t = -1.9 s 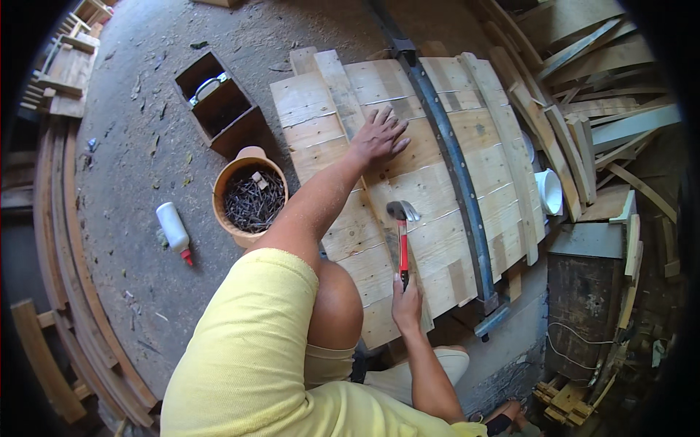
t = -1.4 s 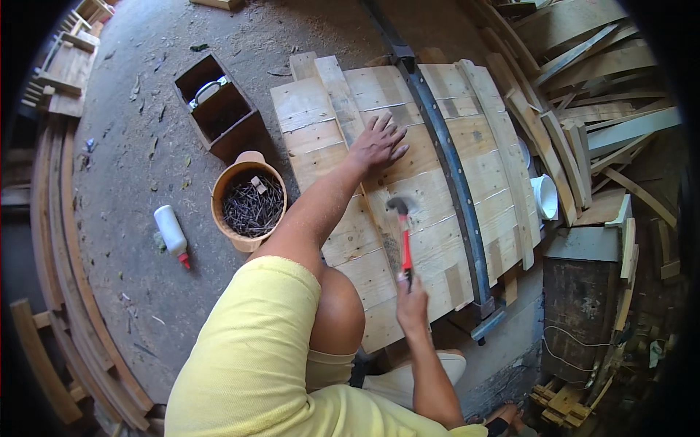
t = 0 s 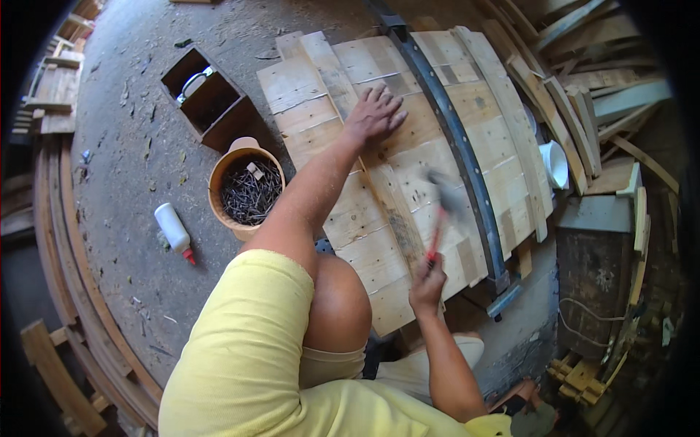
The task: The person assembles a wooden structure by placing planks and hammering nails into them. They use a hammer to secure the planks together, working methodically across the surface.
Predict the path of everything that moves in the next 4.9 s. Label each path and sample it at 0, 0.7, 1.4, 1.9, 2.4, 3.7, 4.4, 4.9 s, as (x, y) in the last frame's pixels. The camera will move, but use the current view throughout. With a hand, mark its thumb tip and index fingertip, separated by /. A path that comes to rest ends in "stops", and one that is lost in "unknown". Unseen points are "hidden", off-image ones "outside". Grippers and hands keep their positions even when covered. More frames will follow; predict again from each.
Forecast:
red-handled claw hammer: (437, 227) (406, 260) (437, 266) (445, 276) (470, 288) (432, 240) stops
left hand: (405, 116)/(400, 98) (390, 118)/(394, 108) (362, 92)/(363, 84) (351, 98)/(354, 86) (371, 95)/(375, 88) (261, 188)/(259, 182) (233, 197)/(233, 195) (253, 208)/(252, 202)
right hand: (424, 261)/(425, 261) (406, 287)/(413, 288) (419, 282)/(431, 279) (421, 283)/(420, 288) (449, 296)/(452, 292) (424, 266)/(428, 269) stops

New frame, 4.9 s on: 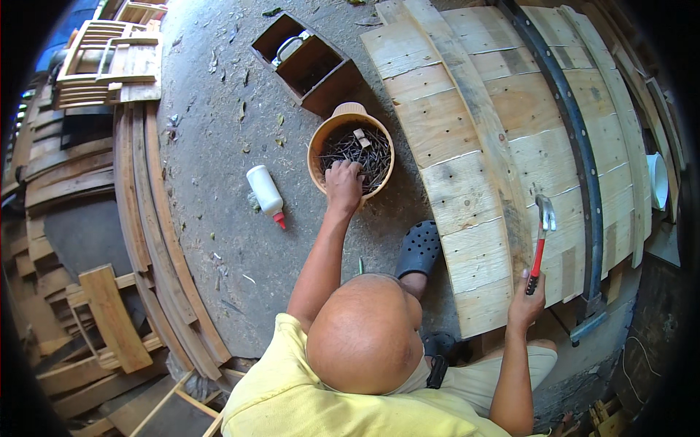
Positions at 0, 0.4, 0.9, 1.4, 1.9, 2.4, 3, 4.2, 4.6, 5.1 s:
red-handled claw hammer: (540, 247) (540, 247) (541, 248) (541, 248) (542, 248) (541, 249) (538, 246) (547, 210) (547, 206) (526, 235)
metal nail: hidden hidden hidden hidden (339, 173) (390, 138) (501, 166) (501, 163) (498, 165) hidden
left hand: (360, 177)/(360, 171) (330, 170)/(329, 166) (366, 165)/(361, 164) (355, 165)/(352, 160) (342, 170)/(340, 167) (383, 154)/(383, 153) (488, 168)/(486, 167) (485, 166)/(481, 166) (481, 167)/(479, 168) (467, 152)/(465, 149)
right hand: (526, 272)/(531, 273) (528, 272)/(532, 274) (528, 273)/(532, 274) (528, 274)/(532, 275) (528, 273)/(532, 275) (528, 274)/(533, 274) (524, 274)/(530, 274) (536, 246)/(540, 243) (537, 244)/(541, 240) (518, 259)/(527, 263)

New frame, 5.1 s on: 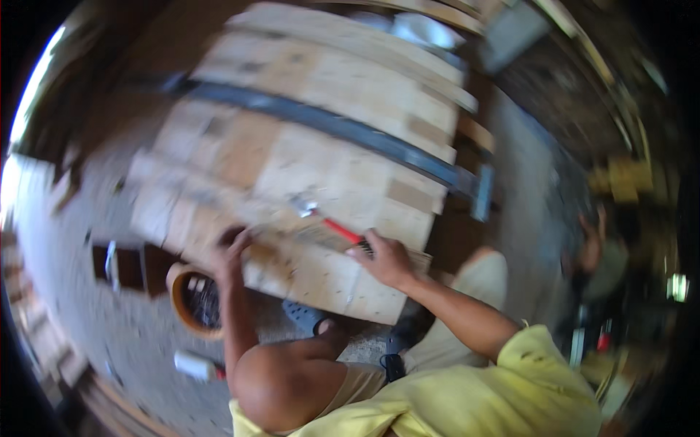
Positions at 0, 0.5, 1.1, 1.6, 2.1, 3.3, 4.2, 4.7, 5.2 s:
red-handled claw hammer: (339, 229) (351, 247) (358, 238) (477, 135) (453, 110) (481, 117) (410, 49) (389, 48) (389, 51)
left hand: (246, 231)/(245, 228) (198, 184)/(204, 186) (215, 224)/(212, 229) outside (290, 83)/(287, 85) (343, 36)/(341, 37) (353, 52)/(355, 50) stops
right hand: (351, 251)/(365, 242) (363, 261)/(377, 254) (380, 258)/(385, 250) (481, 151)/(478, 149) (449, 121)/(449, 128) (467, 124)/(468, 127) (419, 65)/(421, 76) (399, 58)/(407, 73) (399, 63)/(408, 74)

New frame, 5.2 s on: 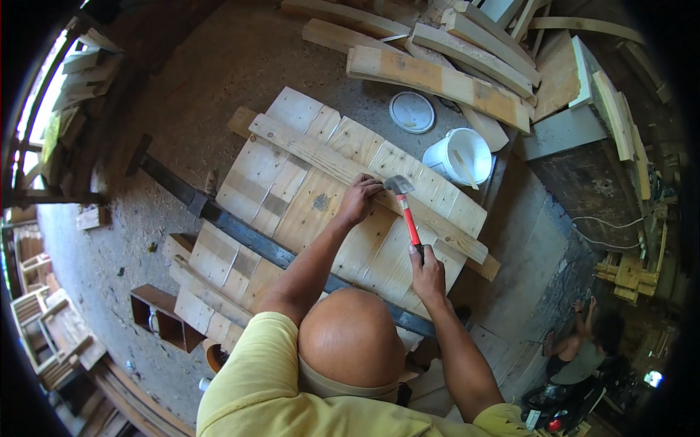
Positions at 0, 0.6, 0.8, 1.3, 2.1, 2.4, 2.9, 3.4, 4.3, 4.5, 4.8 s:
red-handled claw hammer: (410, 223) (411, 217) (467, 217) (492, 252) (443, 201) (412, 213) (414, 209) (432, 208) (467, 230) (409, 224) (479, 291)
left hand: (377, 193)/(383, 186) (364, 142)/(356, 124) (361, 145)/(353, 126) (362, 143)/(354, 125) (361, 142)/(353, 127) (362, 140)/(354, 126) (363, 141)/(355, 127) (355, 167)/(346, 145) unknown
right hand: (412, 249)/(420, 254) (420, 251)/(427, 256) (446, 258)/(437, 259) (445, 255)/(439, 259) (436, 243)/(440, 248) (424, 236)/(428, 241) (423, 236)/(429, 241) (427, 235)/(433, 239) (439, 249)/(437, 246) (428, 248)/(436, 247) (433, 254)/(432, 250)

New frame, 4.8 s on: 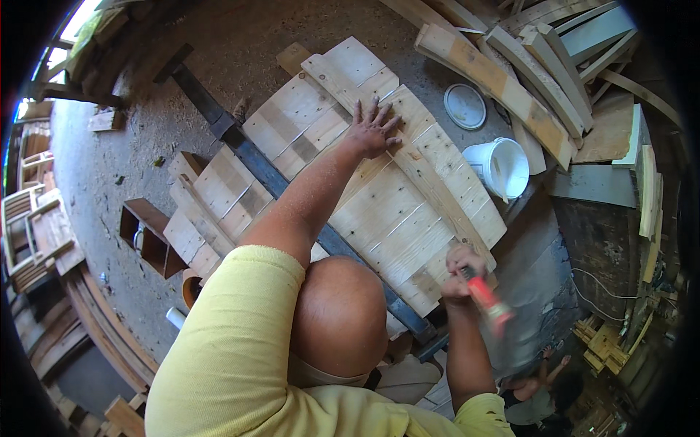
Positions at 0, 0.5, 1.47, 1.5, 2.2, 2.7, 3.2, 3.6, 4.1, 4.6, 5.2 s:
red-handled claw hammer: (489, 303) (453, 232) (443, 217) (433, 215) (422, 313) (431, 319) (431, 319) (431, 319) (404, 297) (381, 291) (391, 302)
metal crank handle of the bar clamp: hidden hidden hidden hidden hidden (436, 341) (430, 332) (439, 340) (449, 348) (444, 352) (454, 374)
right hand: (454, 251)/(451, 247) (442, 233)/(441, 245) (422, 229)/(420, 240) (424, 231)/(420, 241) (406, 331)/(411, 332) (452, 331)/(455, 325) (423, 331)/(427, 324) (434, 346)/(437, 337) (442, 351)/(446, 349) (443, 352)/(446, 350) (443, 382)/(454, 378)

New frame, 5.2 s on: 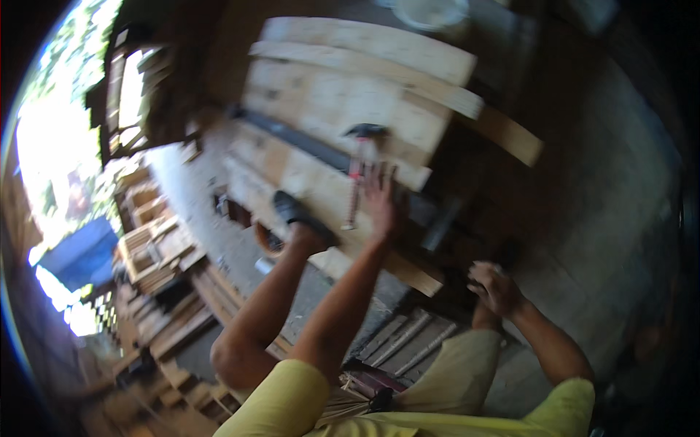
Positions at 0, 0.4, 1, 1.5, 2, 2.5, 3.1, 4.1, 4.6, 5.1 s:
metal crank handle of the bar clamp: (477, 273) (488, 247) (505, 222) (503, 240) (490, 243) (491, 225) (467, 286) (509, 226) (470, 267) (468, 279)
left hand: (403, 193)/(394, 167) (441, 187)/(438, 164) (445, 192)/(442, 166) (451, 189)/(446, 166) (441, 194)/(437, 173) (448, 194)/(444, 175) (446, 192)/(441, 180) (451, 195)/(448, 178) (444, 194)/(441, 178) (445, 192)/(440, 179)
right hand: (470, 290)/(475, 278) (478, 264)/(484, 266) (527, 171)/(525, 180) (513, 195)/(514, 197) (491, 212)/(496, 212) (493, 247)/(484, 256) (452, 321)/(448, 334) (539, 177)/(531, 188) (505, 216)/(496, 226) (454, 293)/(443, 302)

